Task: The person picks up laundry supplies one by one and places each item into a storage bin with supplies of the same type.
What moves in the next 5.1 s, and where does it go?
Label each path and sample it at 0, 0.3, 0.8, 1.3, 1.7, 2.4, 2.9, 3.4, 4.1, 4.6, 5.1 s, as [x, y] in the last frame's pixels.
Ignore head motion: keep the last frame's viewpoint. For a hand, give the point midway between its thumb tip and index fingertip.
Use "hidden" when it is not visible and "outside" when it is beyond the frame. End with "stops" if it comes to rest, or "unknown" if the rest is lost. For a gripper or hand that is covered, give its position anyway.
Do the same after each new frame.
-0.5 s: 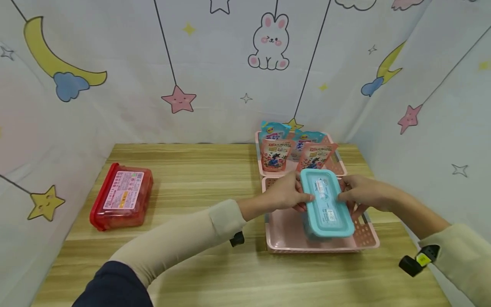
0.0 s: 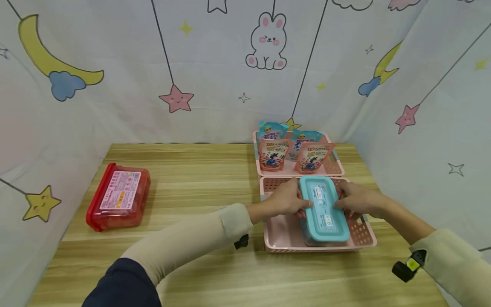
left hand: [302, 198] [303, 198] [303, 197] [304, 197] [303, 197] [300, 190] [297, 183] [281, 167] [243, 150] unknown
right hand: [328, 201] [328, 202] [328, 203] [327, 202] [326, 202] [324, 190] [315, 176] [310, 170] [291, 164] [280, 160] [267, 158]

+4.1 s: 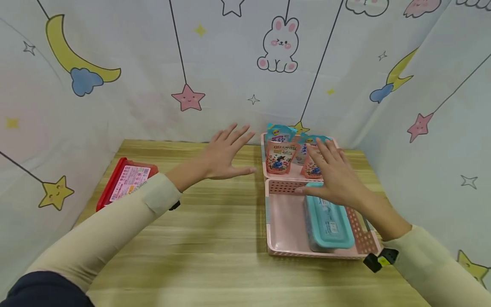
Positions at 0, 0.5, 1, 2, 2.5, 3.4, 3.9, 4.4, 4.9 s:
red laundry pod box: [127, 190] [127, 190] [127, 190] [127, 190] [127, 190] [127, 190] [133, 189] [140, 188] [147, 187]
right hand: [298, 167] [288, 162] [275, 160] [241, 148] [216, 150] [180, 159] [169, 175] [165, 178] [153, 186]

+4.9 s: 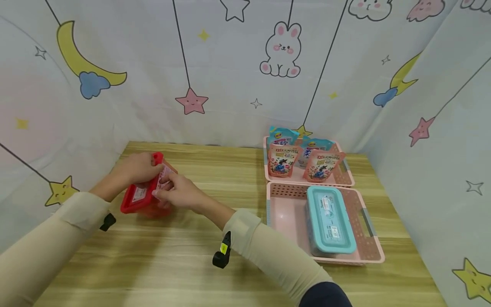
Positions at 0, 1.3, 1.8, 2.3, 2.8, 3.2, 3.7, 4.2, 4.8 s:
red laundry pod box: [150, 188] [157, 185] [160, 184] [168, 183] [181, 183] [187, 177] [199, 172] [212, 170] [227, 170]
left hand: [155, 169] [143, 164] [150, 172] [159, 169] [172, 168] [176, 161] [186, 156] [198, 155] [212, 156]
right hand: [155, 187] [169, 182] [174, 179] [181, 178] [192, 176] [198, 170] [210, 165] [222, 161] [236, 158]

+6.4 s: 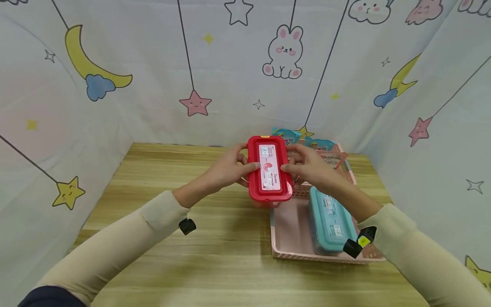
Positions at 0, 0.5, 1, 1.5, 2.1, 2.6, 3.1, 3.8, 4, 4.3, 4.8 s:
red laundry pod box: [269, 171] [284, 177] [294, 187] [295, 201] [294, 208] [293, 213] stops
left hand: [252, 156] [265, 162] [275, 172] [277, 186] [279, 197] [277, 200] stops
right hand: [277, 159] [291, 165] [300, 176] [301, 190] [299, 199] [298, 202] [296, 206] [297, 210] [296, 209] [298, 209] [297, 205]

